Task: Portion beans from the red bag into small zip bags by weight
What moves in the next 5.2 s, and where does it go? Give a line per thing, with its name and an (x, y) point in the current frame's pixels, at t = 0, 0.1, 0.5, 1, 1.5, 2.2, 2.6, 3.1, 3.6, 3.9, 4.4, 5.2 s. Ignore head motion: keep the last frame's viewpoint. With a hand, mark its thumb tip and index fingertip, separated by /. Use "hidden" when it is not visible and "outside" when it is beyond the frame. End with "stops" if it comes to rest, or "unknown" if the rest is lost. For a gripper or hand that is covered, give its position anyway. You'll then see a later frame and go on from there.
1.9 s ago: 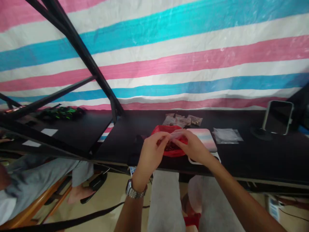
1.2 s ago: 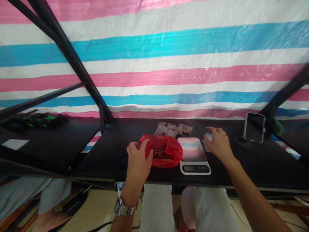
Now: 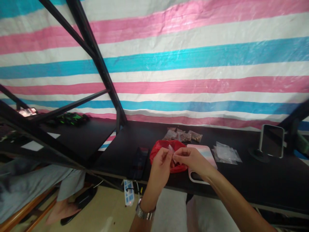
small clear zip bag: (171, 151) (173, 153) (172, 145) (172, 150) (170, 152) (170, 152) (190, 136) (225, 150) hidden hidden hidden hidden
small clear zip bag: hidden hidden hidden hidden hidden hidden hidden (180, 138) (177, 135) (176, 134) (174, 155) (182, 162)
left hand: (174, 148)/(172, 158) (172, 148)/(171, 157) (166, 144)/(169, 150) (161, 156)/(166, 159) (165, 157)/(169, 151) (163, 149)/(165, 143) (157, 154)/(161, 146) (158, 151)/(165, 147) (168, 160)/(177, 161) (165, 164)/(174, 166) (175, 151)/(178, 155) (188, 160)/(181, 168)
right hand: (170, 156)/(173, 160) (173, 151)/(176, 156) (177, 143)/(173, 147) (177, 147)/(178, 144) (172, 151)/(168, 146) (176, 149)/(175, 151) (197, 134)/(196, 136) (227, 145)/(236, 138) (181, 137)/(182, 138) (181, 136)/(182, 137) (181, 152)/(182, 157) (183, 168)/(183, 171)

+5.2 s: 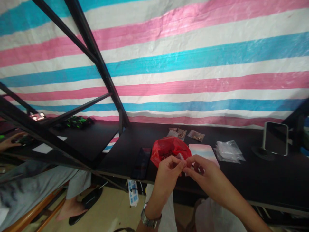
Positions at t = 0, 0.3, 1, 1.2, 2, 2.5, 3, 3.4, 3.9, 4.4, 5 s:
red plastic bag of beans: (170, 151) (170, 151) (170, 151) (169, 158) (165, 157) (171, 159) (166, 155) stops
small clear zip bag: (181, 160) (176, 161) (168, 155) (165, 147) (161, 155) (168, 151) (203, 134) (222, 151) hidden hidden hidden
small clear zip bag: (196, 135) (196, 135) (196, 135) (196, 135) (196, 135) (196, 135) (196, 135) (196, 135) (194, 136) (180, 147) (173, 162)
left hand: (189, 159)/(183, 167) (183, 159)/(182, 170) (172, 154)/(173, 160) (162, 153)/(164, 157) (167, 158)/(162, 147) (165, 156)/(162, 147) (166, 159)/(164, 149) (168, 159)/(169, 149) (167, 161)/(169, 154) (169, 154)/(172, 153) (183, 158)/(180, 168)
right hand: (184, 167)/(184, 170) (180, 163)/(185, 171) (179, 148)/(176, 148) (174, 140)/(176, 136) (168, 150)/(165, 150) (173, 142)/(169, 139) (212, 128)/(214, 124) (226, 148)/(222, 147) (201, 135)/(201, 133) (188, 147)/(185, 142) (183, 166)/(179, 162)

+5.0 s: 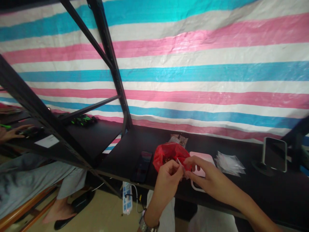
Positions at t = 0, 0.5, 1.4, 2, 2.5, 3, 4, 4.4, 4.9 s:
red plastic bag of beans: (170, 157) (170, 157) (172, 163) (169, 163) (171, 163) (171, 160) stops
small clear zip bag: (181, 164) (179, 167) (170, 149) (164, 154) (167, 152) (222, 146) hidden hidden hidden
small clear zip bag: hidden hidden hidden hidden hidden (181, 140) (182, 140) (179, 140) (184, 160)
left hand: (186, 163)/(182, 173) (184, 167)/(180, 175) (164, 156)/(166, 159) (162, 157)/(164, 149) (162, 158)/(167, 150) (159, 159)/(162, 153) (160, 163)/(163, 162) (149, 168)/(155, 164) (172, 161)/(176, 163)
right hand: (186, 171)/(182, 167) (182, 171)/(186, 176) (178, 147)/(180, 145) (173, 152)/(172, 152) (175, 150)/(176, 150) (232, 145)/(236, 146) (186, 143)/(184, 144) (179, 146)/(182, 145) (188, 158)/(190, 164)

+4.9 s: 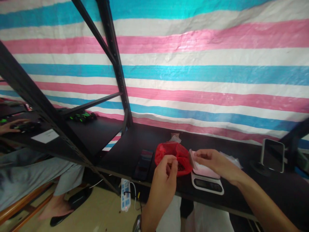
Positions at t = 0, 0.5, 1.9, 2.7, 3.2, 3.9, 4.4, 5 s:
small clear zip bag: (194, 159) (203, 188) (188, 156) (172, 151) (193, 143) (223, 162) hidden hidden
left hand: (175, 159)/(179, 162) (196, 177)/(193, 192) (179, 157)/(178, 164) (166, 158)/(171, 159) (170, 169)/(174, 170) (173, 179)/(178, 180) (179, 194)/(186, 197) (178, 192)/(185, 194)
right hand: (191, 156)/(193, 162) (193, 187)/(196, 193) (188, 155)/(184, 158) (178, 147)/(177, 147) (199, 138)/(203, 134) (225, 162)/(219, 161) (176, 139)/(174, 137) (176, 139)/(178, 139)

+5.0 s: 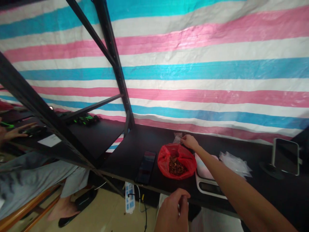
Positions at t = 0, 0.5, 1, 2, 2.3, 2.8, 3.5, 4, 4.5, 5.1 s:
small clear zip bag: (178, 139) (179, 140) (190, 162) (195, 175) (194, 177) (184, 164) (176, 153) (176, 154) (178, 155) (177, 150)
left hand: (183, 197)/(190, 198) (186, 194)/(194, 197) (194, 162)/(193, 171) (201, 182)/(208, 189) (189, 185)/(190, 193) (176, 163)/(180, 170) (164, 170)/(171, 159) (168, 175)/(176, 174) (168, 163)/(171, 158) (170, 154)/(173, 153)
right hand: (179, 140)/(181, 139) (180, 140)/(182, 139) (199, 168)/(196, 172) (203, 182)/(201, 185) (202, 181)/(204, 189) (187, 160)/(182, 165) (179, 152)/(176, 148) (179, 149)/(174, 148) (182, 148)/(176, 147) (188, 158)/(185, 156)

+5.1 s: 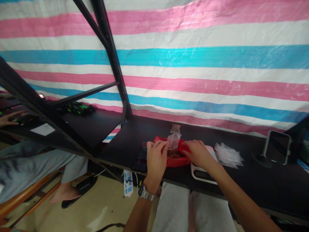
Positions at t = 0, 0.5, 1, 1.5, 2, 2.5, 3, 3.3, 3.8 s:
small clear zip bag: (173, 141) (171, 141) (174, 145) (174, 148) (226, 153) hidden hidden hidden hidden
small clear zip bag: (176, 128) (176, 128) (176, 128) (176, 128) (176, 128) (176, 128) (175, 129) (175, 128) (185, 155)
left hand: (167, 145)/(170, 144) (165, 145)/(168, 143) (168, 148)/(172, 149) (168, 150)/(171, 150) (155, 153)/(158, 155) (175, 166)/(180, 171) (169, 170)/(174, 174) (173, 160)/(177, 165) (189, 155)/(188, 165)
right hand: (184, 149)/(181, 147) (193, 147)/(188, 141) (185, 143)/(182, 135) (181, 145)/(180, 143) (231, 151)/(227, 142) (196, 134)/(192, 134) (172, 133)/(176, 134) (180, 125)/(179, 131) (186, 158)/(187, 164)

